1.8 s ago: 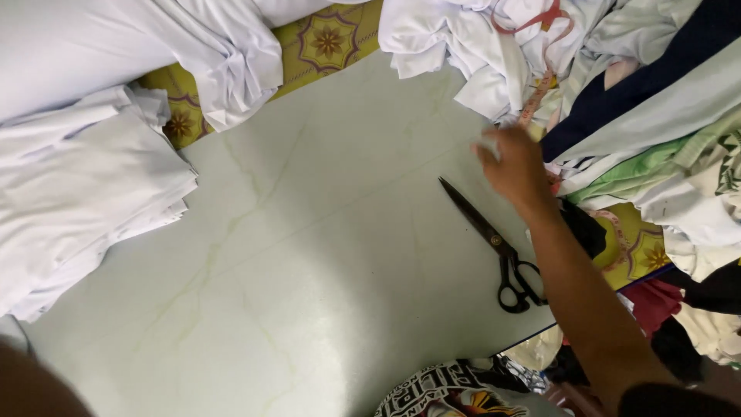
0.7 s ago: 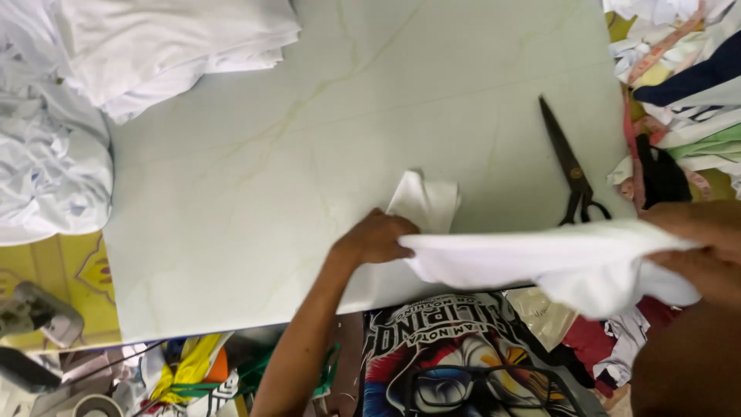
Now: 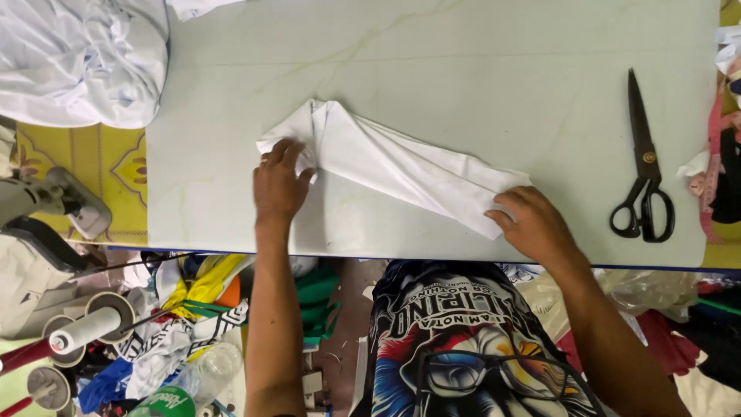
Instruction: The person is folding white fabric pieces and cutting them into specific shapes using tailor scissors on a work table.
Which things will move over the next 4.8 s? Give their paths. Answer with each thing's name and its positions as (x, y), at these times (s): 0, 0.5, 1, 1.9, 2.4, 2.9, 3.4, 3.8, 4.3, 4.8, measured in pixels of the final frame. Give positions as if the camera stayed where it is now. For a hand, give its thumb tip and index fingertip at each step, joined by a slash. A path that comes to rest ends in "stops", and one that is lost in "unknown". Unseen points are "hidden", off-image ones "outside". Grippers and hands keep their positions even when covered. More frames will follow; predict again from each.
black tailor scissors: (647, 159) (647, 159) (647, 159) (647, 159) (647, 159) (647, 159) (647, 159) (647, 159) (638, 164) (563, 271)
white fabric piece: (394, 166) (395, 166) (396, 168) (454, 148) (474, 156) (425, 289) (436, 114) (323, 138) (322, 175) (337, 176)
left hand: (310, 173)/(302, 145) (305, 129)/(309, 122) (297, 142)/(287, 123) (345, 208)/(349, 208) (386, 230)/(402, 211) (399, 294)/(392, 271) (222, 112)/(214, 96) (233, 131)/(218, 110) (405, 277)/(390, 236) (464, 211)/(456, 210)
right hand: (491, 215)/(493, 205) (486, 205)/(483, 205) (507, 176)/(505, 168) (489, 142)/(489, 138) (411, 216)/(406, 222) (510, 293)/(495, 279) (647, 121)/(636, 95) (501, 229)/(501, 205) (612, 227)/(638, 209) (617, 307)/(582, 317)

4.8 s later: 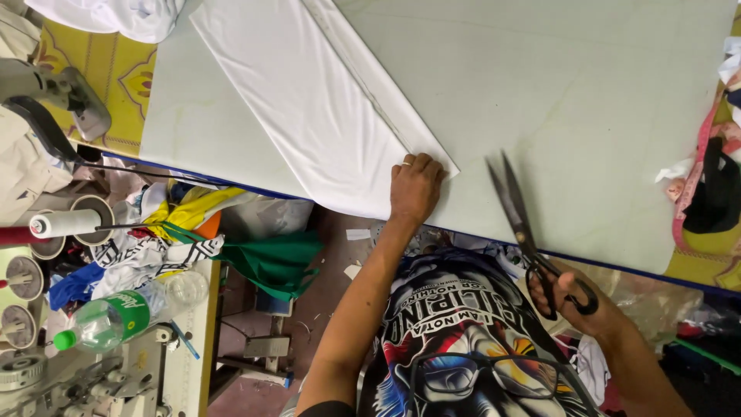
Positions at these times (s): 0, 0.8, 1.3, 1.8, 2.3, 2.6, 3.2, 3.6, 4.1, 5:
black tailor scissors: (523, 239) (492, 233) (472, 205) (424, 134) (478, 34) (527, 28) (646, 139) (647, 130) (642, 133) (642, 133)
white fabric piece: (324, 110) (327, 107) (327, 105) (339, 117) (399, 101) (408, 104) (397, 118) (395, 109) hidden hidden
left hand: (442, 172)/(436, 171) (441, 167)/(437, 169) (437, 155)/(451, 168) (430, 239)/(429, 250) (406, 239)/(351, 233) (397, 215)/(356, 195) (362, 214)/(349, 217) (351, 183)/(349, 173) outside (382, 137)/(384, 137)
right hand: (565, 275)/(533, 288) (541, 255)/(514, 277) (527, 229)/(486, 244) (467, 147)/(438, 177) (506, 45)/(473, 77) (547, 56)/(513, 84) (614, 198)/(636, 173) (606, 181)/(633, 168) (673, 109)/(691, 109) outside

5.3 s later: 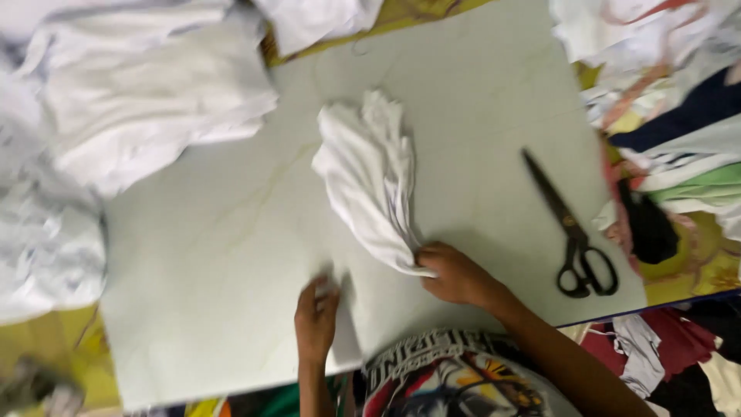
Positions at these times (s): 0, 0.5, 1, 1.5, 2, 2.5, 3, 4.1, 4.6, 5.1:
white fabric piece: (370, 180) (339, 267) (340, 266) (339, 266) (342, 260) (354, 304) (330, 196) (297, 257) (298, 249) (293, 288)
left hand: (335, 293)/(325, 277) (289, 284)/(272, 262) (176, 361)/(169, 358) (271, 309)/(246, 291) (263, 323)/(258, 321) (220, 355)/(203, 326) (10, 274)/(25, 249) (234, 257)/(224, 241) (380, 231)/(394, 214) (247, 360)/(248, 356)
right hand: (428, 273)/(421, 267) (392, 275)/(396, 243) (461, 235)/(462, 237) (422, 207)/(423, 185) (442, 279)/(434, 270) (471, 280)/(464, 268) unknown

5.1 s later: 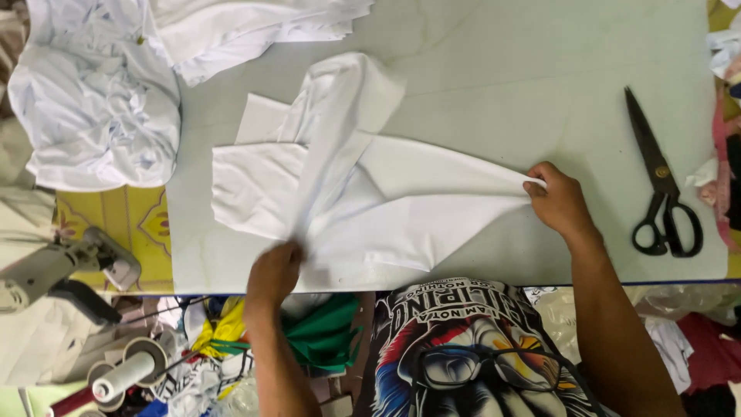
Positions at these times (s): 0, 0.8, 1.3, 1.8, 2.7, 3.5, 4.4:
black tailor scissors: (661, 174) (661, 174) (660, 174) (654, 224) (595, 264) (479, 210) (560, 109)
white fabric piece: (359, 197) (356, 228) (376, 204) (366, 206) (385, 214) (366, 208) (398, 204)
left hand: (304, 257)/(304, 255) (298, 135)/(291, 122) (373, 149)/(362, 139) (518, 242)/(510, 248) (555, 248)/(550, 268) (508, 311)/(498, 310) (413, 257)/(389, 239)
right hand: (529, 187)/(526, 179) (535, 226)/(535, 221) (641, 222)/(665, 206) (655, 265)/(653, 266) (684, 280)/(624, 304) (533, 205)/(509, 248) (555, 153)/(583, 159)

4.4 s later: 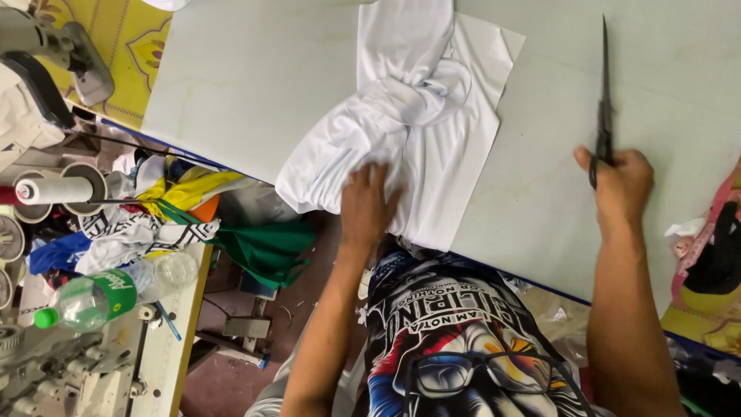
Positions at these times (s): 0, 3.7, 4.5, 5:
black tailor scissors: (604, 110) (654, 152) stops
white fabric piece: hidden (469, 103) (374, 95) (508, 95)
left hand: (402, 191)/(387, 163) (280, 153)/(282, 104) (284, 94)/(284, 99) (339, 184)/(341, 181)
right hand: (580, 149)/(602, 166) (686, 87)/(684, 94) (464, 82)/(470, 74) unknown

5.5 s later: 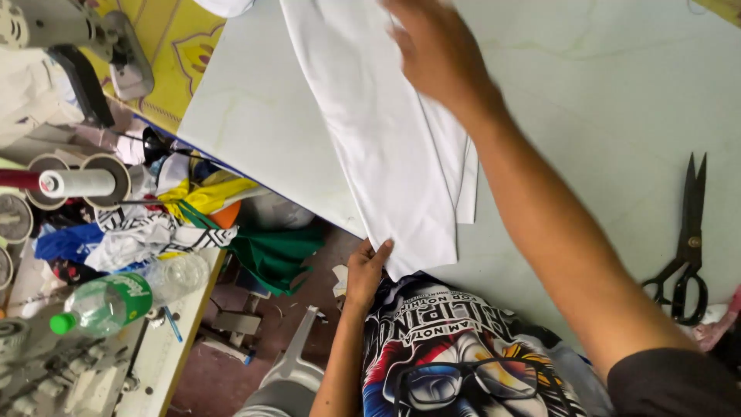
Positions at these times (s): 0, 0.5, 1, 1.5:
black tailor scissors: (691, 242) (691, 242) (705, 248) (642, 314)
white fabric piece: (388, 139) (398, 142) (406, 153) (406, 147)
left hand: (393, 240)/(391, 240) (381, 247)/(387, 241) (414, 266)/(400, 259) (511, 237)/(503, 235)
right hand: (395, 32)/(376, 7) (509, 180)/(511, 180) (665, 275)/(680, 283) (614, 340)/(601, 341)

